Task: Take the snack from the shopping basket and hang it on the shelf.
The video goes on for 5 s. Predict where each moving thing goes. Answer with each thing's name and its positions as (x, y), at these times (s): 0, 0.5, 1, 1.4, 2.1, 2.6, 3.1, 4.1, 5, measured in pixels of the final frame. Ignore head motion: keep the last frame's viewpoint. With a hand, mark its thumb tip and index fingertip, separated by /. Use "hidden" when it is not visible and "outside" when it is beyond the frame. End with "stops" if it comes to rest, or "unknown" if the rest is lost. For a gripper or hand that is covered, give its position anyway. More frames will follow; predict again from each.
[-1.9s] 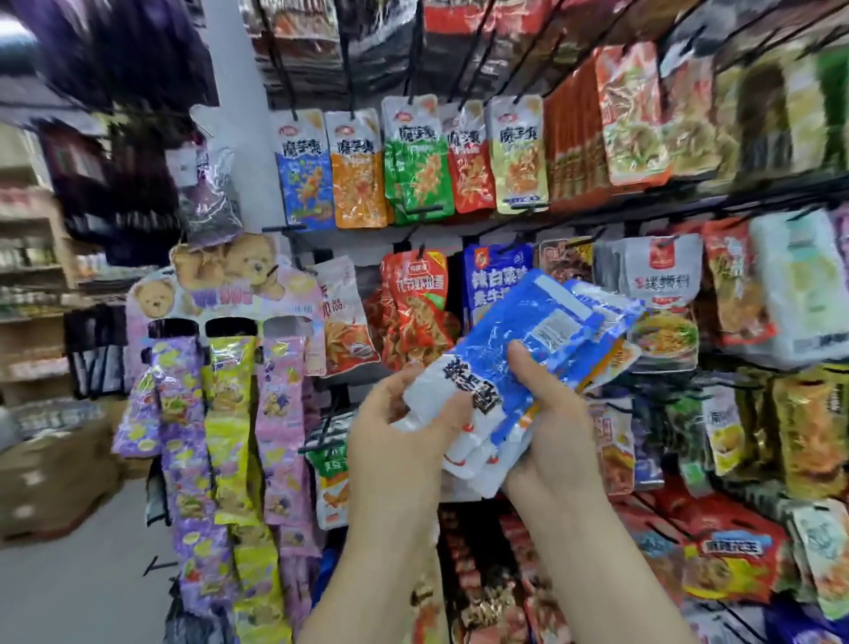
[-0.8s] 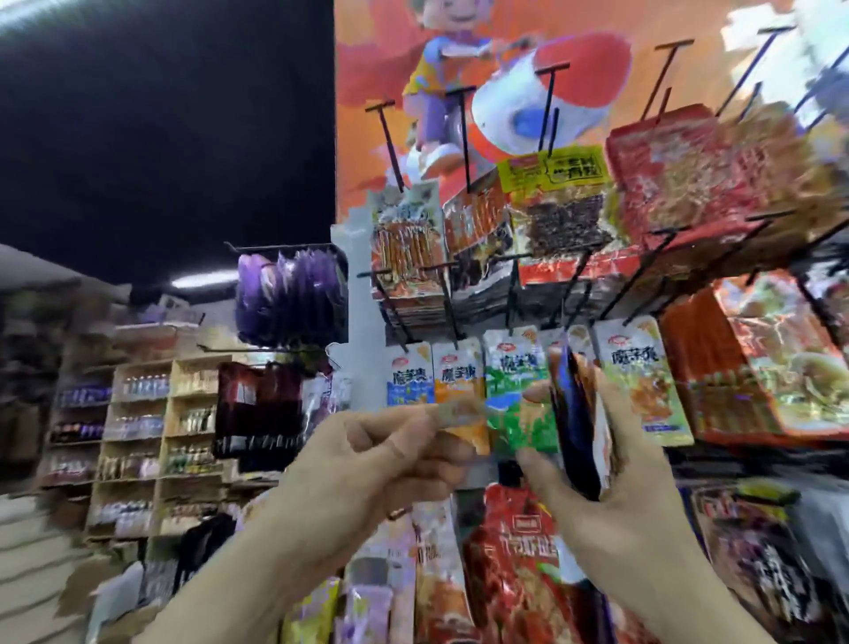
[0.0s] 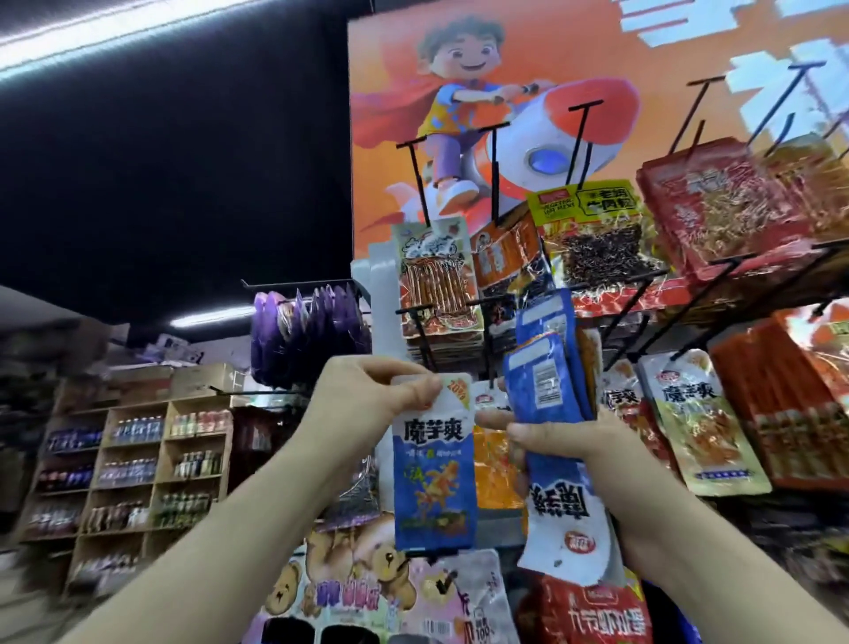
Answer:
blue konjac snack packet: (435, 462) (427, 422) (434, 419) (432, 438) (449, 458) stops
orange konjac snack packet: hidden hidden hidden hidden hidden hidden hidden (585, 465) (513, 456)
blue konjac snack packet: (557, 458) (508, 452) (518, 430) (514, 455) (526, 430) (551, 444) (551, 444) (553, 351) hidden
left hand: (448, 384)/(440, 384) (434, 339)/(429, 338) (423, 349)/(432, 350) (429, 411)/(428, 373) (512, 465)/(491, 413) (512, 516)/(527, 499) (550, 531)/(525, 551) (583, 490)/(551, 472) (518, 434)/(496, 435)
right hand: (502, 438)/(490, 400) (445, 446)/(447, 422) (456, 448)/(464, 431) (473, 449)/(478, 440) (500, 407)/(494, 401) (513, 389)/(509, 410) (541, 367)/(543, 342) (546, 416)/(601, 358) (540, 488)/(552, 404)

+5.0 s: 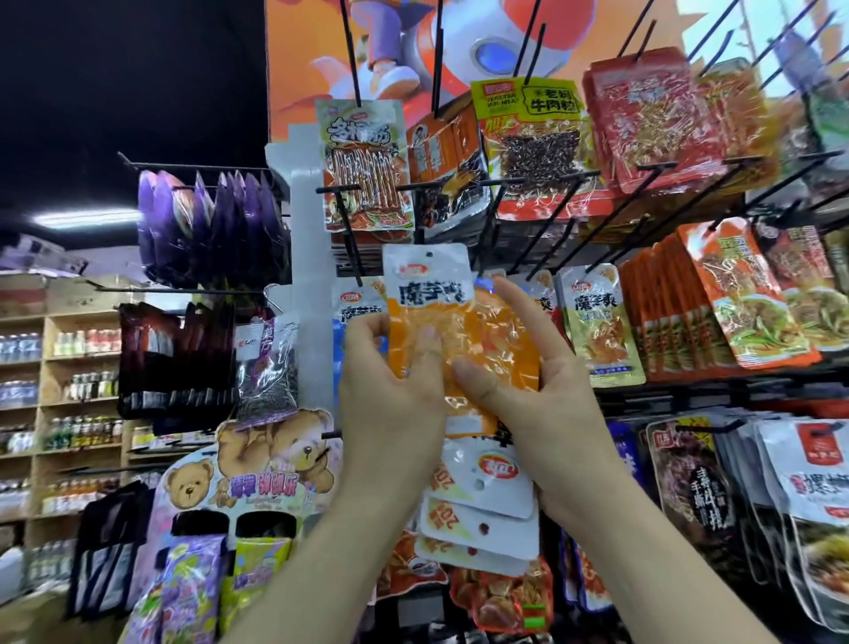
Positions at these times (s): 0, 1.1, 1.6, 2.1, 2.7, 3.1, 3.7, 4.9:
orange konjac snack packet: (435, 339) (369, 333) (452, 371) (444, 293) (440, 314) (424, 340) (481, 352) (481, 352)
orange konjac snack packet: (494, 405) (529, 424) (518, 424) (501, 341) (498, 354) (531, 356) (518, 340) (461, 418)
blue konjac snack packet: hidden (533, 290) (507, 303) hidden hidden hidden hidden hidden
left hand: (442, 319)/(419, 320) (355, 291)/(375, 296) (422, 286)/(429, 292) (432, 210)/(432, 207) (425, 248)/(424, 233) (400, 295)/(419, 276) (539, 373)/(491, 334) (459, 336)/(466, 286)
right hand: (459, 366)/(478, 288) (486, 382)/(474, 364) (470, 384)/(478, 361) (457, 293)/(470, 308) (459, 301)/(455, 323) (508, 318)/(498, 310) (497, 296)/(571, 234) (541, 325)/(517, 329)

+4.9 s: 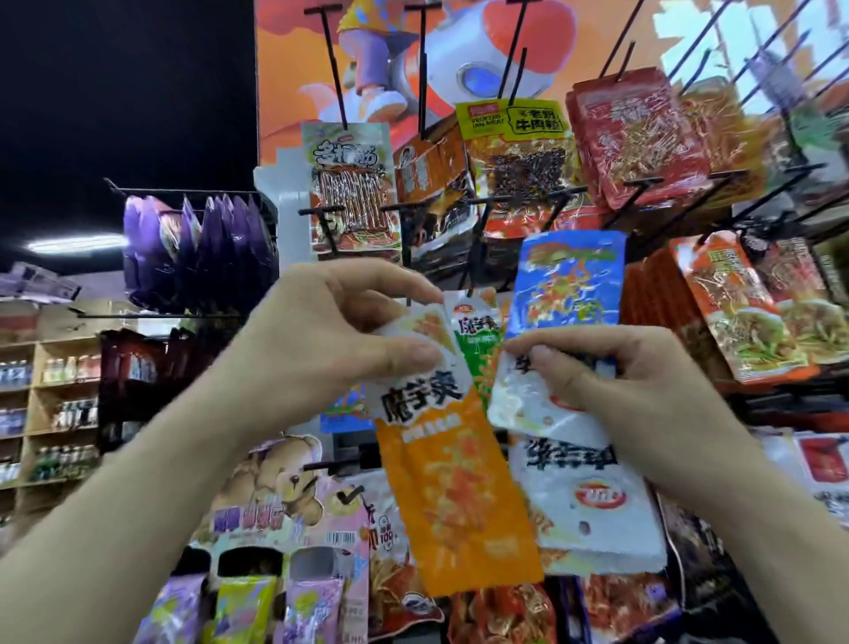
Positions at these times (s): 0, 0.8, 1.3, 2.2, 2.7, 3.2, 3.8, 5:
orange konjac snack packet: (448, 449) (531, 408) (510, 315) (415, 334) (407, 325) (411, 339) (416, 360) (418, 311)
blue konjac snack packet: (557, 335) (609, 358) (623, 333) (551, 332) (523, 324) (502, 324) (516, 326) (529, 251)
orange konjac snack packet: (584, 458) (626, 504) (611, 417) (546, 433) (507, 418) (479, 409) (531, 397) (644, 344)
left hand: (444, 361)/(450, 308) (487, 305)/(485, 313) (501, 238)/(501, 229) (414, 239)/(428, 237) (398, 243)/(408, 238) (405, 257)/(412, 246) (413, 333)/(394, 291) (467, 347)/(449, 354)
right hand: (531, 346)/(506, 351) (551, 386)/(535, 388) (561, 333)/(560, 354) (512, 349)/(493, 348) (480, 337)/(462, 332) (456, 340)/(450, 326) (495, 336)/(500, 296) (630, 320)/(615, 329)

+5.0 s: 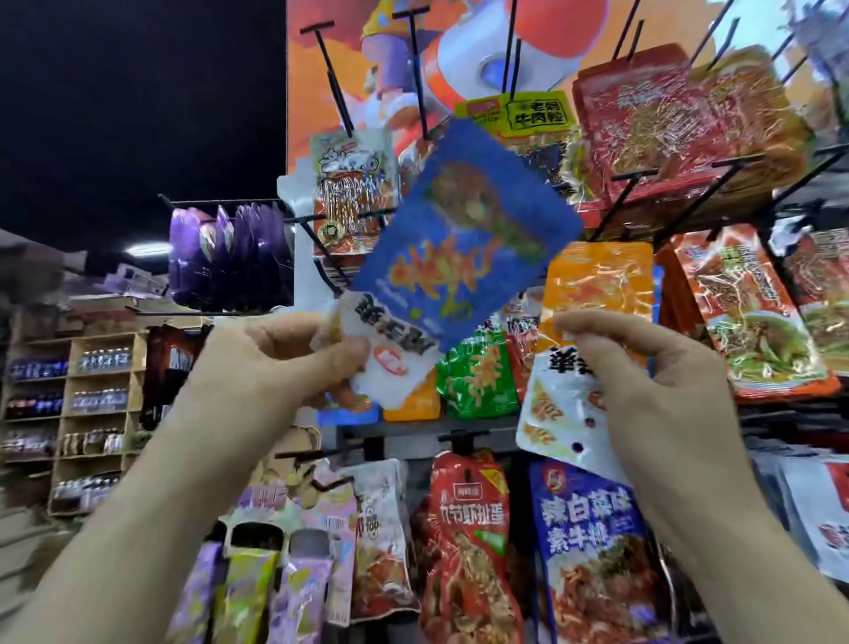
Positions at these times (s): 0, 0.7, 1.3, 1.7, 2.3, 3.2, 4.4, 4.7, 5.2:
blue konjac snack packet: (444, 259) (327, 466) (284, 372) (296, 323) (304, 335) (332, 363) stops
orange konjac snack packet: (586, 352) (389, 382) (363, 354) (342, 354) (348, 365) (375, 343) (366, 346) (387, 408) (419, 351)
blue konjac snack packet: (653, 312) (419, 347) (393, 307) hidden hidden (417, 319) (509, 308) (458, 327) (494, 316)
left hand: (392, 352)/(377, 357) (312, 358)/(316, 347) (326, 277)/(323, 285) (324, 252)/(318, 260) (318, 267)/(318, 268) (323, 296)/(336, 340) (326, 346)/(343, 342) (365, 382)/(391, 372) (350, 287)/(357, 292)
right hand: (579, 326)/(550, 337) (352, 410)/(342, 421) (328, 334)/(321, 362) (314, 322)/(302, 357) (320, 331)/(311, 366) (364, 349)/(429, 248) (473, 297)/(446, 319) (398, 369)/(433, 415) (434, 356)/(429, 367)

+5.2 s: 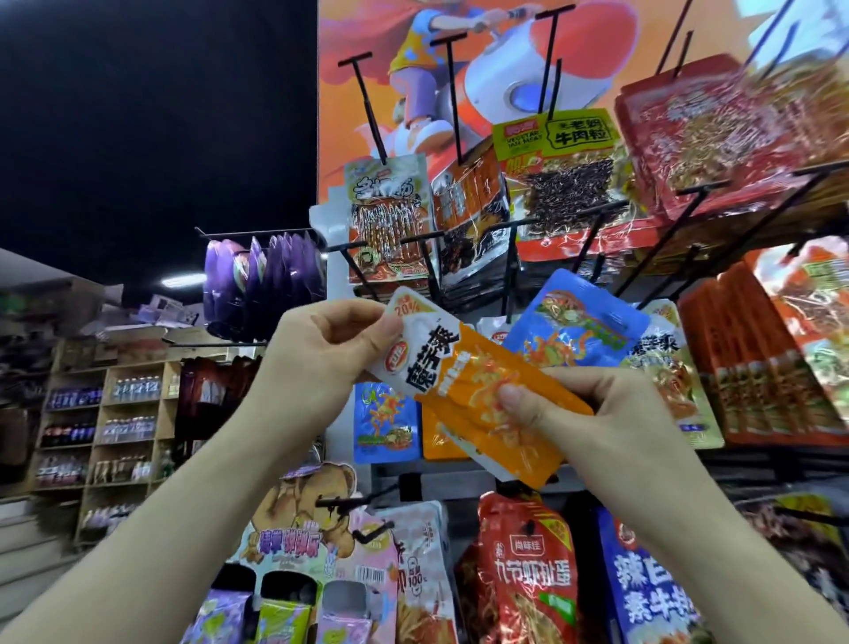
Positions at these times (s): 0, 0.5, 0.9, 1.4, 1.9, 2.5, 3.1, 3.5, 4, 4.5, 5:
orange konjac snack packet: (478, 388) (443, 358) (442, 358) (432, 359) (430, 384) (454, 392) (413, 411) stops
blue konjac snack packet: (564, 348) (531, 360) (519, 363) (504, 367) (548, 356) (544, 371) (466, 409) (458, 509) (375, 399) (352, 357) (360, 366)
left hand: (400, 318)/(406, 323) (433, 268)/(437, 263) (443, 266)/(437, 267) (443, 262)/(442, 278) (435, 354)/(420, 314) (449, 384)/(430, 343) (406, 380)/(417, 378) (449, 528)/(417, 499) (379, 297)/(373, 298) (369, 287)/(373, 298) (372, 290)/(375, 300)
right hand: (497, 393)/(490, 405) (474, 362)/(482, 395) (468, 361)/(471, 388) (462, 358)/(467, 389) (520, 363)/(506, 367) (547, 361)/(551, 326) (552, 455)/(525, 363) (494, 402)/(501, 413) (384, 373)/(382, 296) (363, 332)/(369, 296) (372, 343)/(370, 306)

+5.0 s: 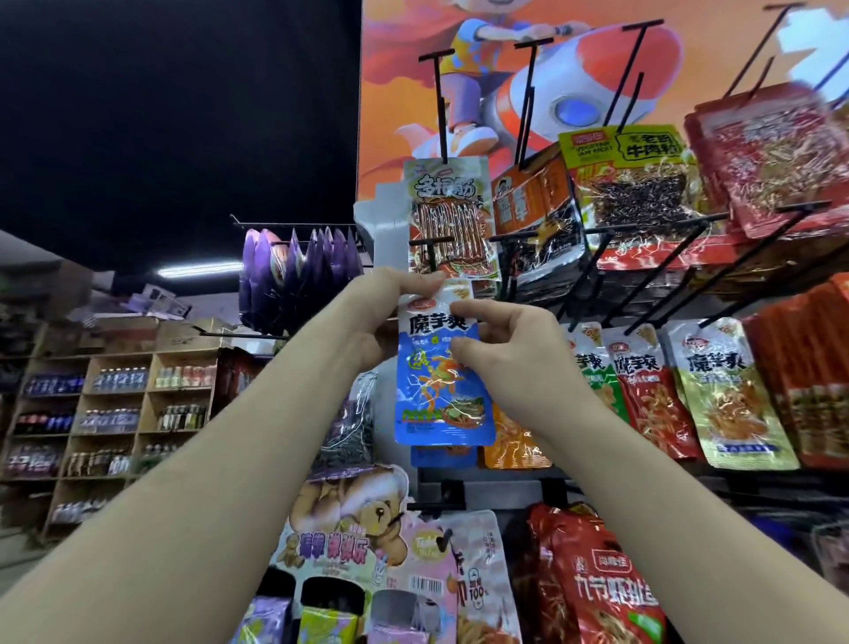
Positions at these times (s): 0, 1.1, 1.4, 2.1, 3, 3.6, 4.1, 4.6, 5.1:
blue konjac snack packet: (442, 365) (437, 400) (437, 400) hidden hidden hidden hidden hidden hidden
left hand: (450, 288)/(450, 299) (420, 362)/(431, 359) outside unknown
right hand: (455, 342)/(449, 304) (621, 462)/(590, 460) unknown

